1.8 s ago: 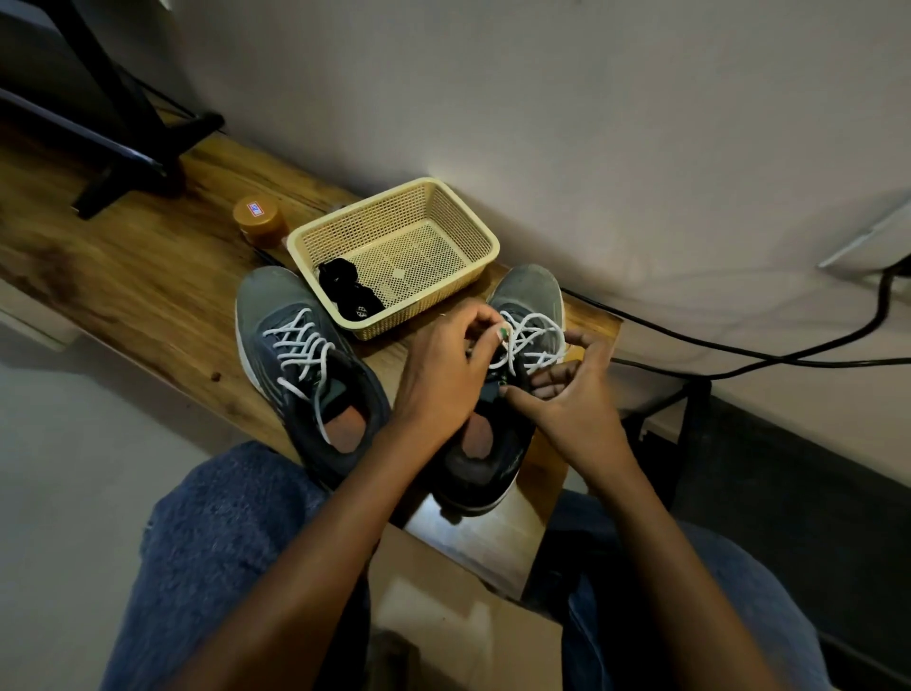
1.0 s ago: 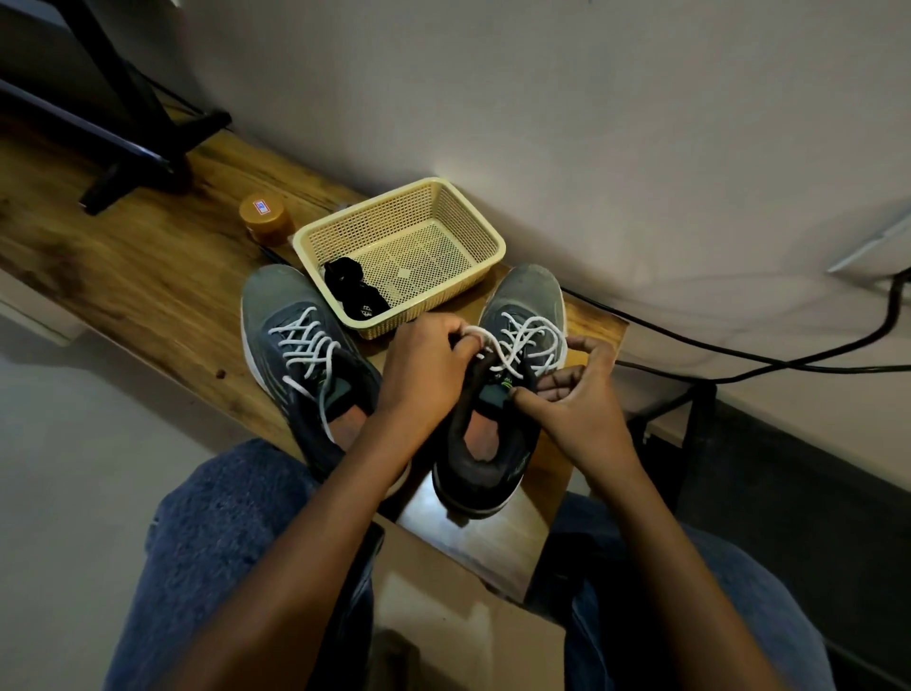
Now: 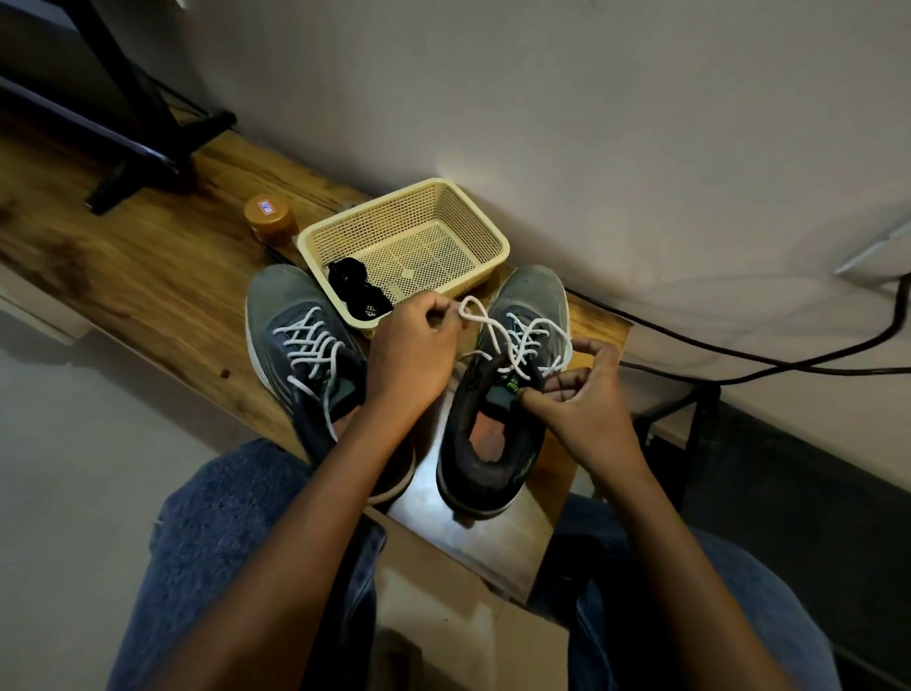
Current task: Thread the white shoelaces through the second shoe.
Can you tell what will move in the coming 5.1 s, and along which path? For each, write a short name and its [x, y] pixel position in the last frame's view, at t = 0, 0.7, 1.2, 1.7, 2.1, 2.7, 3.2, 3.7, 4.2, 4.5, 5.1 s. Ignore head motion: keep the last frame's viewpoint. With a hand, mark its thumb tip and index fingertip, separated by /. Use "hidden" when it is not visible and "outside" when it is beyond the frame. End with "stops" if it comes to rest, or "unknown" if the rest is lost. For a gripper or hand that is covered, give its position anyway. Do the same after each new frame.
left hand: [461, 304]/[468, 319] [493, 379]/[480, 365] [493, 378]/[481, 366] [482, 353]/[490, 357] [441, 314]/[432, 322] [451, 318]/[442, 322] [488, 347]/[492, 341] [479, 350]/[469, 358] [480, 354]/[462, 360] [480, 341]/[463, 355] [499, 271]/[501, 305]
right hand: [517, 387]/[566, 335] [576, 348]/[569, 354] [825, 348]/[818, 353] [539, 364]/[565, 361] [529, 383]/[545, 394] [530, 384]/[550, 397] [516, 387]/[545, 393] [534, 383]/[553, 401] [558, 383]/[565, 401] [557, 374]/[567, 401] [628, 298]/[586, 325]

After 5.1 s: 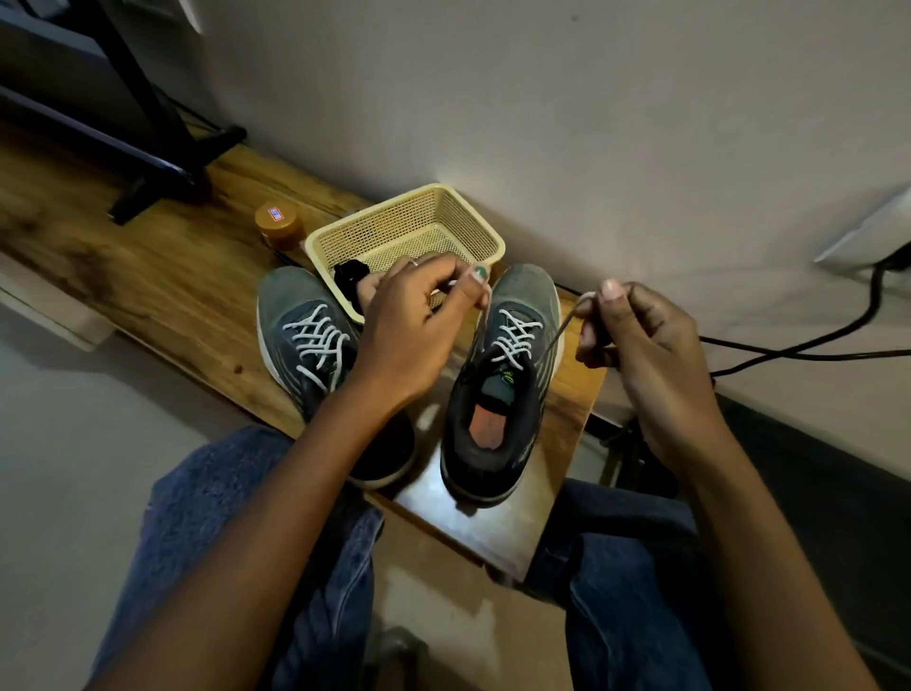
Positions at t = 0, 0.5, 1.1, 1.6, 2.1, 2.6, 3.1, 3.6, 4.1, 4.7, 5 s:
white shoelace: [515, 338] [518, 326] [565, 280] [589, 279] [593, 282] [590, 282] [563, 289] [540, 306] [532, 311] [551, 299] [536, 298]
left hand: [487, 259]/[492, 293] [519, 269]/[533, 268] [542, 259]/[534, 217] [573, 264]/[579, 220] [583, 264]/[585, 223] [577, 253]/[580, 219] [564, 229]/[564, 206] [550, 220]/[551, 199] [549, 217]/[548, 198] [556, 240]/[560, 219] [522, 229]/[518, 206]
right hand: [608, 283]/[571, 310] [568, 259]/[542, 278] [570, 252]/[581, 236] [603, 237]/[620, 213] [612, 228]/[617, 214] [605, 228]/[607, 215] [521, 310]/[512, 301] [503, 363]/[509, 341] [500, 379]/[522, 382] [511, 289]/[501, 275] [529, 313]/[525, 317]

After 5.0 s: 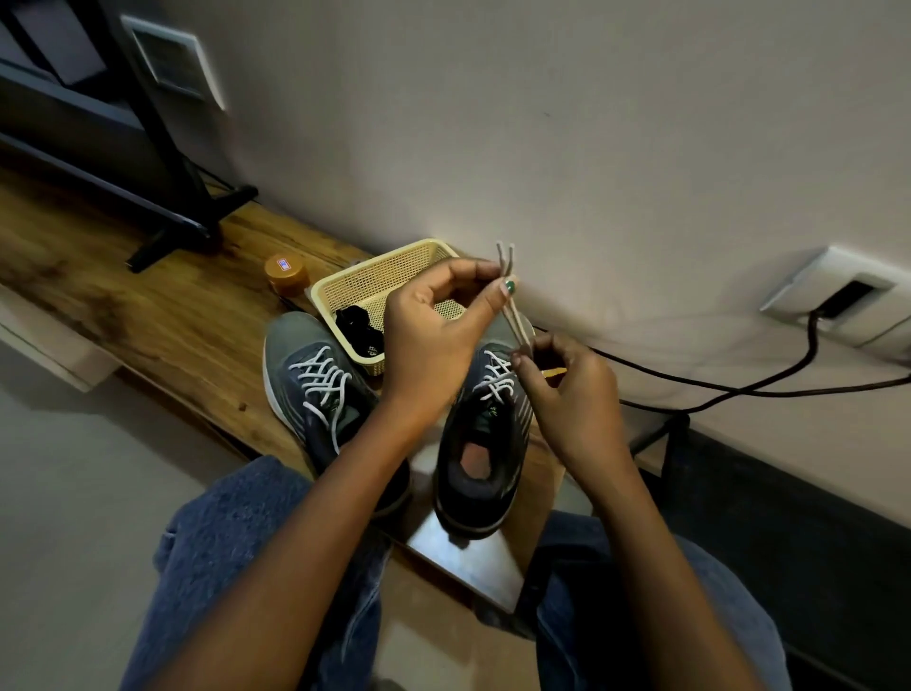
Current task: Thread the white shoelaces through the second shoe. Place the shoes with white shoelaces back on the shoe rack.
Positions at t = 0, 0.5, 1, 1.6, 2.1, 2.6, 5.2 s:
grey sneaker: [485, 425] [485, 425] [485, 425] [488, 424] [494, 427] [478, 455] hidden
grey sneaker: [326, 403] [326, 403] [326, 403] [326, 403] [324, 417] [338, 445] [736, 543]
white shoelace: [515, 342] [494, 389] [491, 392] [492, 391] outside stops
left hand: [505, 285]/[502, 266] [500, 418]/[493, 416] [482, 430]/[473, 409] [470, 427]/[476, 416] [417, 479]/[377, 425] [389, 535]/[392, 502] outside/[843, 654]
right hand: [513, 355]/[510, 358] [504, 408]/[496, 396] [488, 432]/[481, 426] [489, 436]/[477, 433] [421, 517]/[456, 453] [468, 548]/[470, 514] unknown

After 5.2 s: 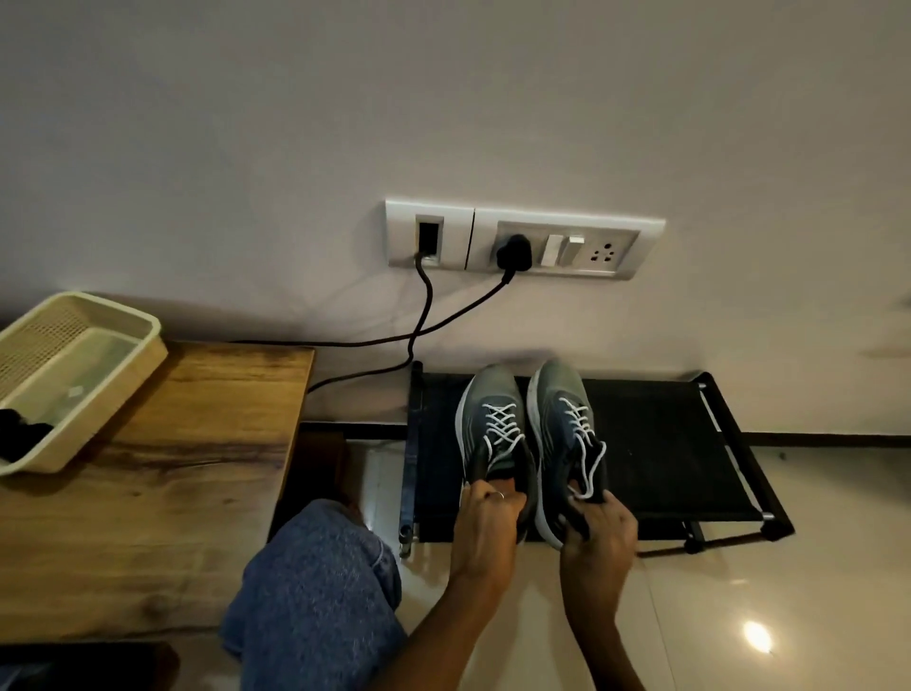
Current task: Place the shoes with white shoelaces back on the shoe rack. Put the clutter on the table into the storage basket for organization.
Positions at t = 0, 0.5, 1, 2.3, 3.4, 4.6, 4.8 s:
grey sneaker: hidden [564, 439] [565, 441] [487, 460] hidden hidden hidden
grey sneaker: [495, 446] [503, 439] [508, 442] [536, 419] stops
cream plastic basket: [64, 380] [64, 380] [64, 380] [64, 380] [102, 379] [168, 353] [158, 355]
left hand: [548, 527]/[525, 506] [528, 505]/[534, 484] [531, 506]/[543, 490] [178, 430]/[154, 379] [47, 435]/[77, 405] [92, 393]/[101, 352] [30, 390]/[19, 354]

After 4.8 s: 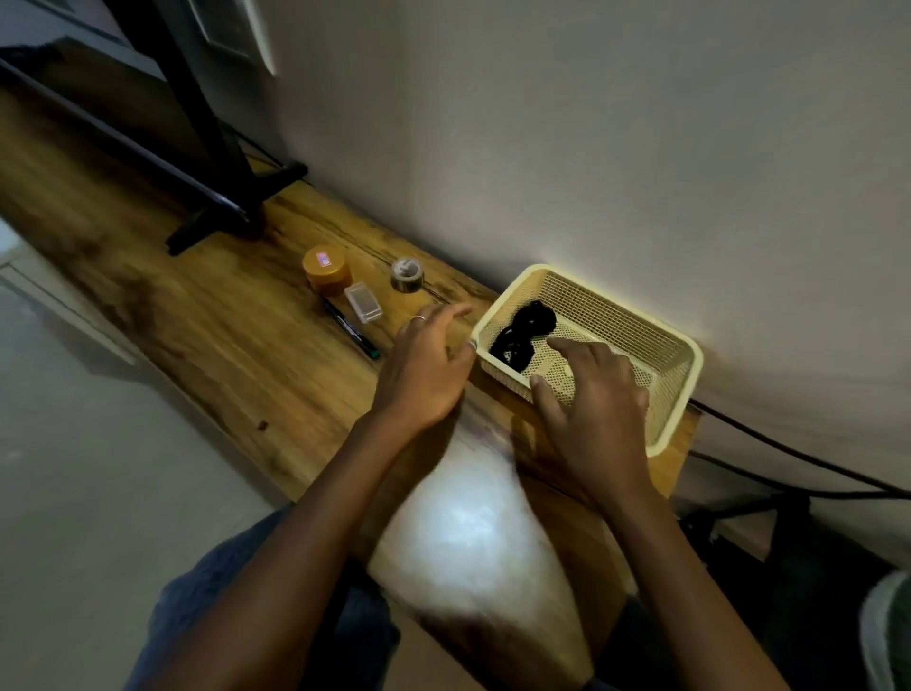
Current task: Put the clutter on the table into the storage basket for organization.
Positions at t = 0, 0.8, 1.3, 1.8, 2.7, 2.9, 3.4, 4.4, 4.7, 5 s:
small clear round jar: [407, 275] [391, 280] [385, 295] [436, 267] [536, 372] stops
small clear plastic box: [363, 302] [363, 302] [363, 302] [363, 302] [363, 302] [359, 300] [385, 329] [506, 276] [560, 354] [561, 357]
black marker pen: [349, 328] [349, 328] [349, 328] [349, 328] [349, 328] [349, 328] [369, 333] [396, 365] stops
left hand: [473, 337]/[474, 295] [397, 374]/[363, 322] [413, 375]/[380, 325] [415, 378]/[388, 327] [378, 372]/[362, 326] [366, 383]/[356, 355] [364, 385]/[357, 359] [392, 375]/[376, 354] [403, 372]/[383, 353] [387, 380]/[384, 352]
right hand: [535, 374]/[550, 335] [386, 307]/[387, 267] [386, 316]/[382, 269] [425, 283]/[439, 243] [395, 290]/[392, 277] [342, 319]/[348, 286] [372, 337]/[376, 309] [501, 282]/[516, 259] [574, 342]/[578, 330] [567, 344]/[567, 339]

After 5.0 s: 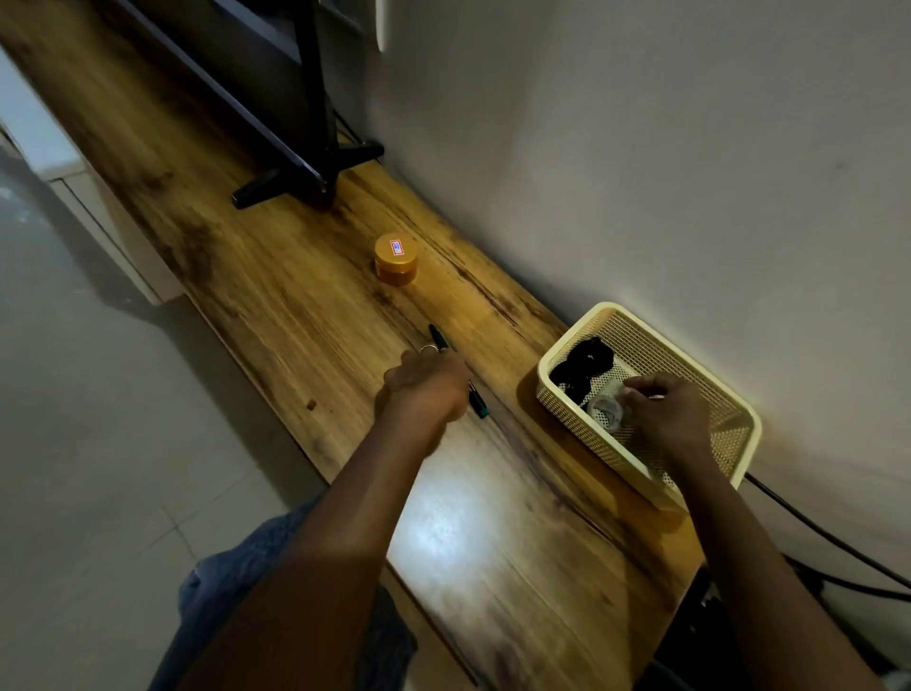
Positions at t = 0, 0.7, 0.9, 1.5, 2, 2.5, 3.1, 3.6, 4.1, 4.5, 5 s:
black marker pen: [461, 372] [453, 372] [481, 337] [642, 393] stops
small orange jar: [396, 256] [396, 256] [396, 256] [396, 256] [396, 256] [396, 256] [393, 278] [466, 285] [677, 385] [661, 435] [656, 448]
left hand: [449, 386]/[447, 356] [441, 383]/[436, 354] [440, 378]/[436, 348] [484, 380]/[468, 358] [489, 384]/[473, 356] [448, 354]/[428, 326] [411, 360]/[399, 342] [438, 346]/[432, 322] [546, 355]/[534, 312] [587, 384]/[582, 334] [611, 412]/[602, 361]
right hand: [628, 388]/[627, 382] [459, 390]/[456, 358] [491, 362]/[483, 341] [669, 423]/[659, 396] [660, 390]/[655, 361] [453, 293]/[443, 265] [388, 284]/[378, 253] [456, 301]/[459, 246] [654, 386]/[685, 340] [640, 441]/[673, 400] [631, 441]/[646, 416]

